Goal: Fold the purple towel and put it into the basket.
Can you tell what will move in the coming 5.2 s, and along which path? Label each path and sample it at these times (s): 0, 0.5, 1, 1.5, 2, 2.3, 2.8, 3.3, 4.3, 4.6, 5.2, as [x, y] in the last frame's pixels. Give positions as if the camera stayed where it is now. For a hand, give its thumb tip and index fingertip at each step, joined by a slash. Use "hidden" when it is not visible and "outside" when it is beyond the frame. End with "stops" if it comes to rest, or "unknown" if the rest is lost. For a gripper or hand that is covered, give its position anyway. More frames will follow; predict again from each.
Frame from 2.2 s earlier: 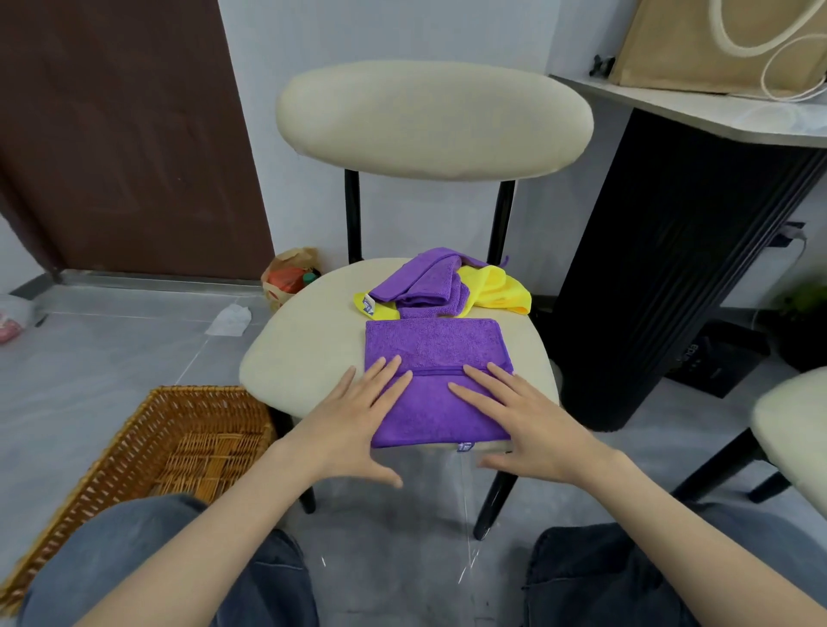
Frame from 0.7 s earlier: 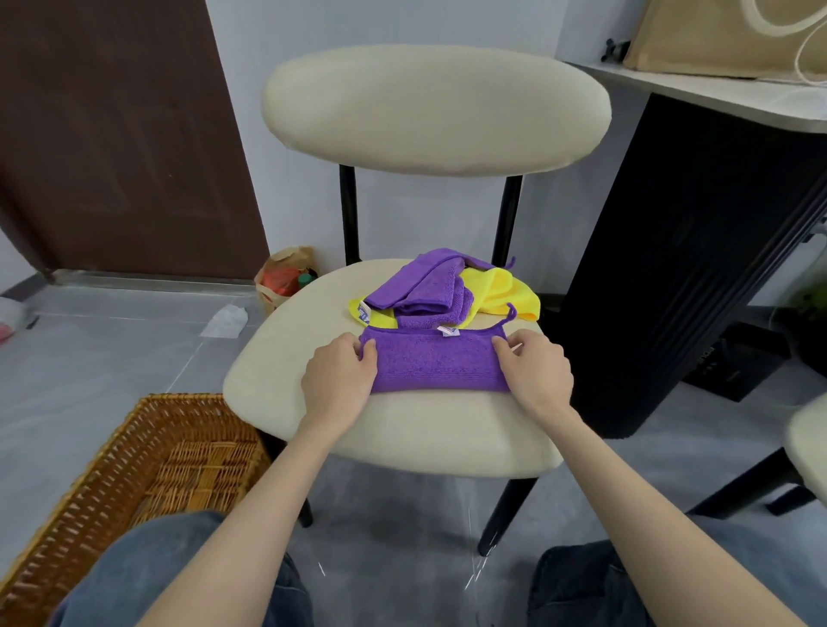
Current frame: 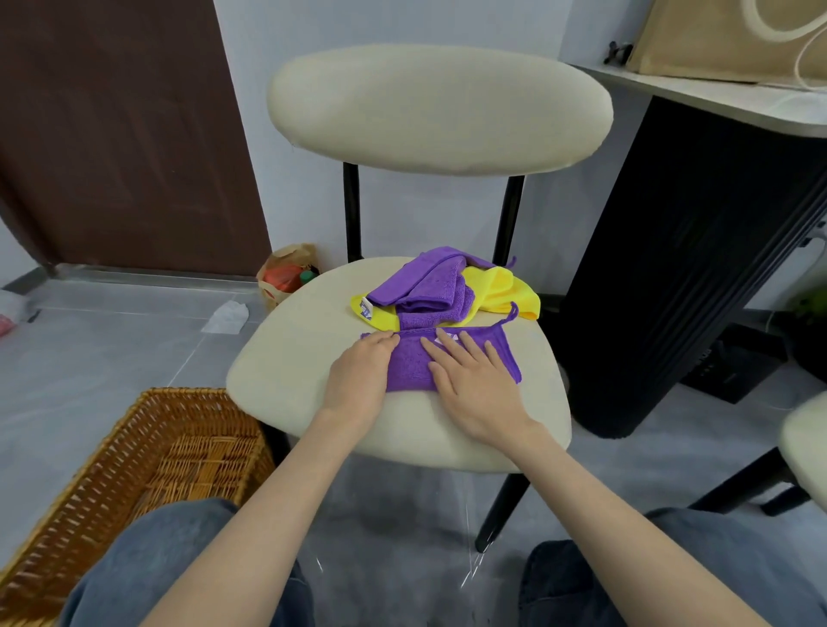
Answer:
purple towel: [429, 361] [436, 358] [435, 357] [403, 339] [252, 320] [136, 357] [44, 462] [127, 526] [159, 584] [152, 587] [163, 570]
left hand: [378, 346]/[395, 319] [384, 348]/[377, 330] [387, 353]/[367, 318] [339, 340]/[338, 331] [141, 335]/[134, 305] outside outside [8, 554]/[11, 527] [58, 582]/[82, 538] [74, 593]/[96, 562] [44, 530]/[60, 507]
right hand: [434, 361]/[424, 333] [479, 356]/[490, 331] [482, 342]/[493, 334] [466, 337]/[480, 320] [322, 308]/[326, 297] [202, 334]/[209, 329] [112, 427]/[94, 449] [149, 550]/[176, 526] [187, 588]/[207, 570] [165, 588]/[164, 577] [132, 493]/[130, 482]

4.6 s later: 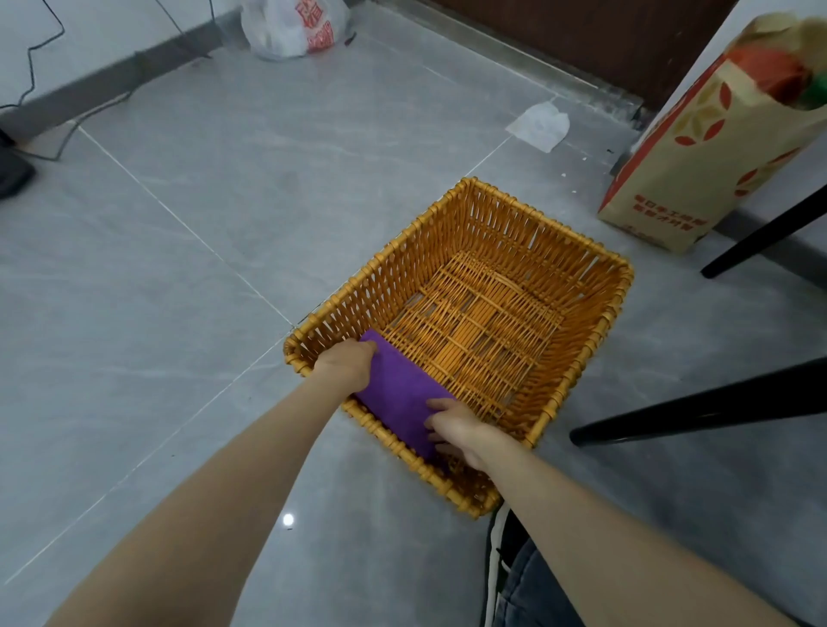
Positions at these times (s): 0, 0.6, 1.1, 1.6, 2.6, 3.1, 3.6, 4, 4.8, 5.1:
left hand: [353, 366]/[371, 344] [379, 309]/[389, 285] outside unknown
right hand: [431, 423]/[424, 402] [480, 324]/[471, 302] unknown

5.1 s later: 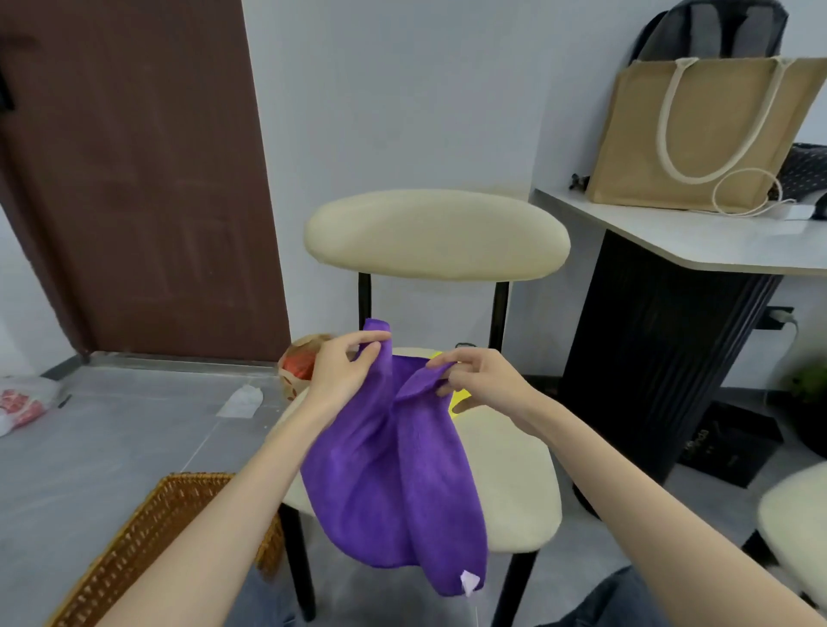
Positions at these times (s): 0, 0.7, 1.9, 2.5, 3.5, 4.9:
purple towel: [395, 468] [407, 463] [399, 331] [433, 502] [427, 441] [426, 458]
left hand: [375, 343]/[391, 335] [413, 366]/[417, 359] [319, 235]/[327, 247] [362, 352]/[356, 366] [377, 364]/[381, 356] [372, 389]/[370, 401]
right hand: [452, 380]/[428, 376] [423, 353]/[424, 362] [489, 269]/[487, 258] [510, 365]/[501, 360] [494, 373]/[481, 370] [484, 416]/[486, 403]

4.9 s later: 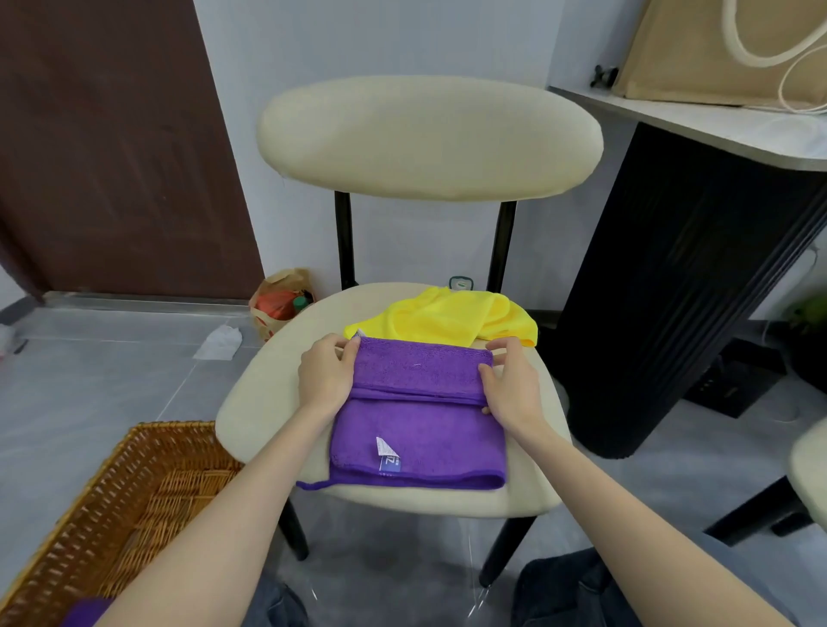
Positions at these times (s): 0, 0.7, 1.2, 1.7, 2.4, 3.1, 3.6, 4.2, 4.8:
purple towel: [419, 410] [421, 411] [424, 392] [438, 423] [439, 419] [443, 419] [441, 419] [254, 359] outside
left hand: [354, 333]/[352, 346] [367, 345]/[340, 367] [360, 374]/[364, 348] [354, 380]/[360, 378] [377, 373]/[365, 367] [386, 392]/[355, 367] [402, 398]/[369, 396] [187, 323]/[205, 321] outside
right hand: [487, 362]/[489, 347] [470, 360]/[494, 387] [489, 378]/[489, 362] [520, 382]/[517, 377] [513, 402]/[492, 383] [485, 408]/[501, 380] [481, 402]/[508, 404] [346, 327]/[362, 317] [124, 454]/[151, 438]

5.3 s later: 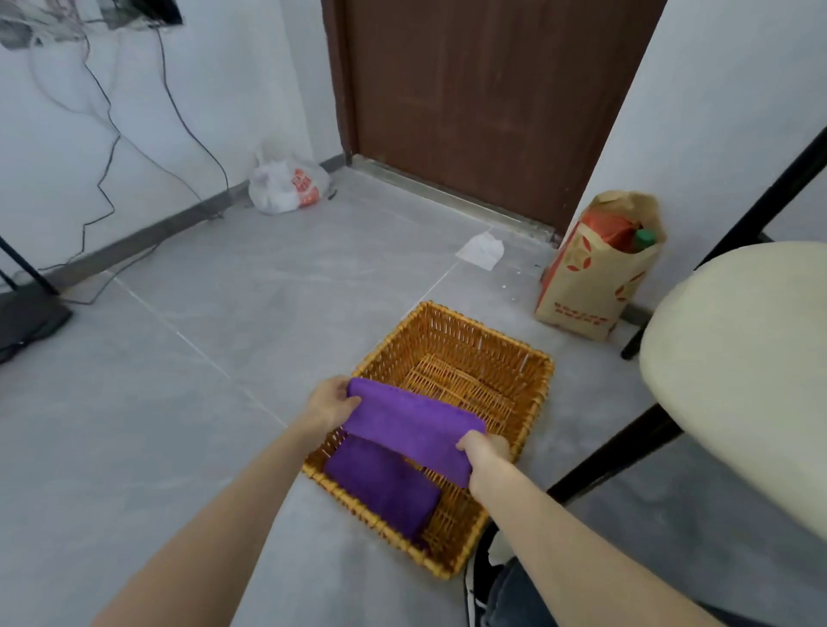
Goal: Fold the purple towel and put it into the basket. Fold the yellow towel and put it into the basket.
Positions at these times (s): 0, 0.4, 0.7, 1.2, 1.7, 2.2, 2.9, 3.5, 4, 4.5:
purple towel: [411, 428] [391, 452] [384, 467] [383, 470] [388, 502] stops
left hand: [350, 402]/[353, 395] [346, 421]/[344, 416] [338, 431]/[345, 417] [345, 466]/[364, 431] [364, 430]/[367, 409] [476, 256]/[478, 227] outside outside outside outside
right hand: [457, 451]/[463, 443] [427, 483]/[454, 475] [416, 507]/[426, 496] [407, 516]/[405, 476] [445, 450]/[435, 441] [597, 296]/[581, 278] outside outside outside unknown

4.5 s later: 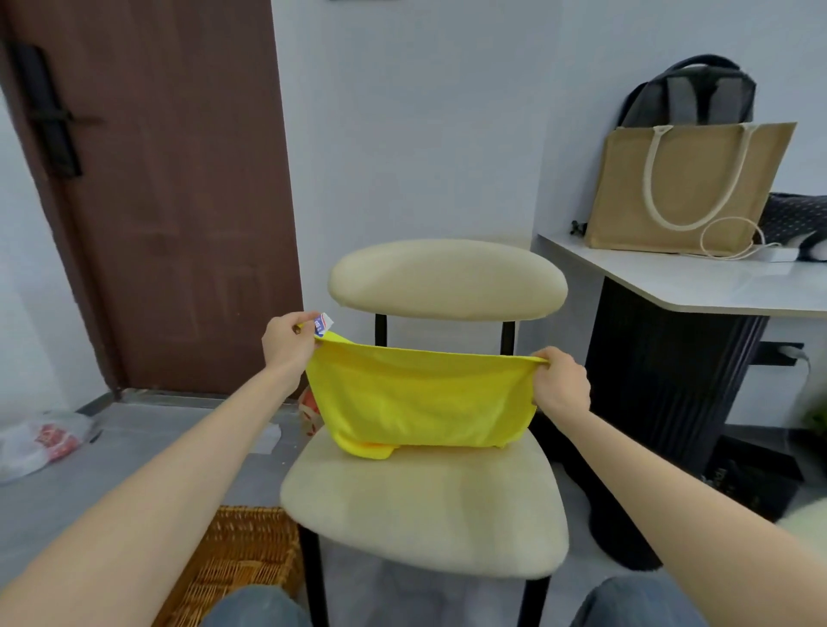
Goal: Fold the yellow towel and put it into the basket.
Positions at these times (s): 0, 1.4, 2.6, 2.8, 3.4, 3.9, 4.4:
yellow towel: [424, 398] [447, 462] [398, 454] [397, 456] [393, 456] [413, 461] [428, 464]
left hand: [305, 326]/[314, 314] [345, 507]/[357, 496] [323, 493]/[322, 491] [328, 464]/[326, 497] [334, 486]/[324, 498] [367, 501]/[352, 508] [401, 471]/[392, 454]
right hand: [554, 370]/[536, 360] [573, 498]/[573, 497] [334, 505]/[343, 480] [356, 511]/[355, 493] [433, 517]/[405, 488] [470, 494]/[453, 471] [476, 483]/[458, 475]

